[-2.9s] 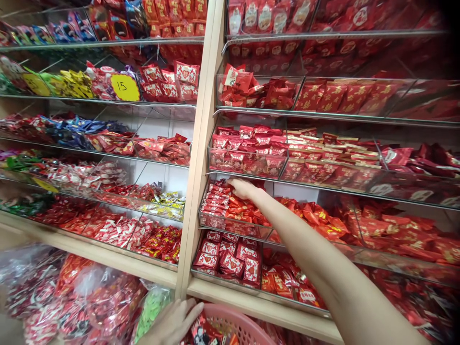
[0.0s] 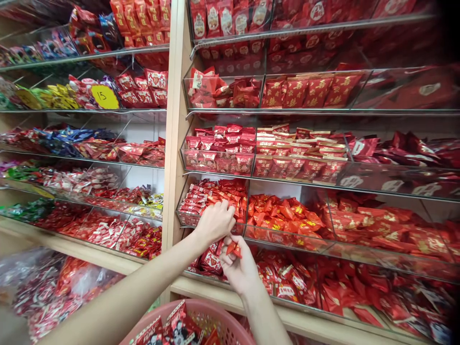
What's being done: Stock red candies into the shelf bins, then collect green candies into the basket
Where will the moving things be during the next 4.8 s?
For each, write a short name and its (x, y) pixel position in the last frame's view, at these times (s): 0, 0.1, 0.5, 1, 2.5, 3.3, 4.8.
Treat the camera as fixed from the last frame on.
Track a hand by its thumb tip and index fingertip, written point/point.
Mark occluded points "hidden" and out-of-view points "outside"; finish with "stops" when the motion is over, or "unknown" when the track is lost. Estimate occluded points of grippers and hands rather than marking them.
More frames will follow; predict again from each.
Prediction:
bunch of small red-orange candy packets: (233, 249) (231, 255) (232, 247) (232, 272) (223, 289) (220, 295) (212, 305)
left hand: (233, 216)/(230, 214) (235, 217)/(230, 215) (230, 207)/(227, 203) (224, 185)/(226, 184) (231, 193)/(232, 193) (229, 184)/(231, 184) (235, 184)/(235, 182)
right hand: (231, 236)/(233, 239) (229, 240)/(229, 242) (229, 231)/(227, 230) (231, 251)/(227, 250) (222, 264)/(214, 262) (218, 270)/(212, 268) (208, 280)/(203, 279)

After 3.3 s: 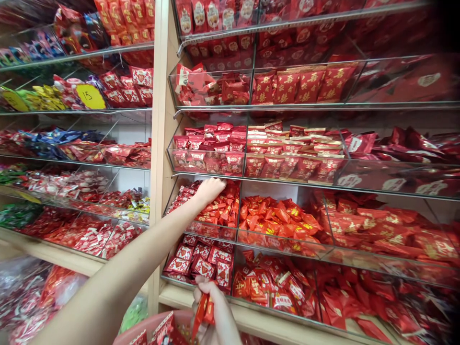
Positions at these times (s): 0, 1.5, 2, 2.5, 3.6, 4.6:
pink plastic basket of candies: (162, 332) (162, 332) (162, 332) (162, 332) outside outside
bunch of small red-orange candy packets: (203, 311) (195, 322) (197, 324) (193, 325) hidden hidden
right hand: (203, 282)/(197, 279) (191, 293)/(187, 292) (195, 294)/(193, 292) (192, 295)/(189, 295) outside outside

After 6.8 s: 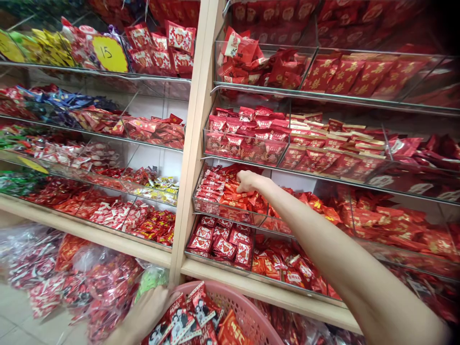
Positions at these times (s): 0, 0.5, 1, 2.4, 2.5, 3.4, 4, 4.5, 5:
pink plastic basket of candies: (210, 321) (210, 322) hidden outside outside outside outside outside outside
right hand: (239, 194)/(239, 184) (237, 190)/(240, 184) (240, 179)/(245, 172) outside/(234, 337) outside outside outside outside outside

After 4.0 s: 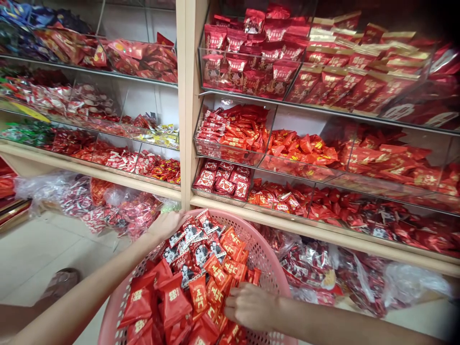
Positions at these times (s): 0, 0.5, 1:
right hand: (232, 319)/(236, 316) (234, 318)/(240, 317) (247, 295)/(247, 296)

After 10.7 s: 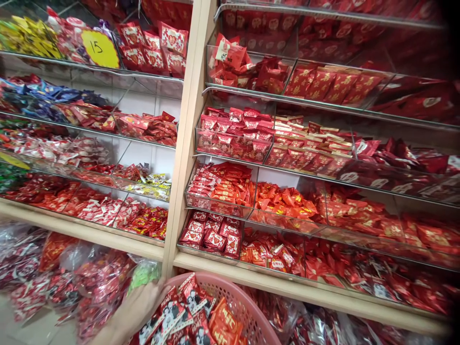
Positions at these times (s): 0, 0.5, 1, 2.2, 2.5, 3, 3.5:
pink plastic basket of candies: (205, 314) (207, 313) (207, 307) (205, 321) (201, 325) stops

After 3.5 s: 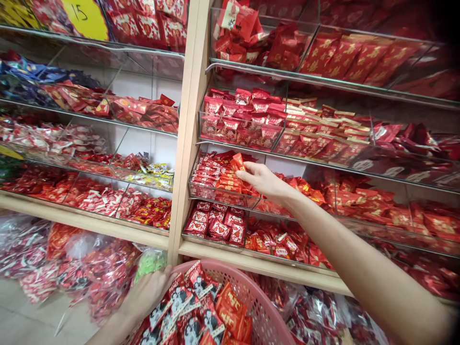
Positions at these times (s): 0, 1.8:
pink plastic basket of candies: (208, 309) (211, 295)
right hand: (237, 171)/(232, 175) (262, 171)/(255, 174)

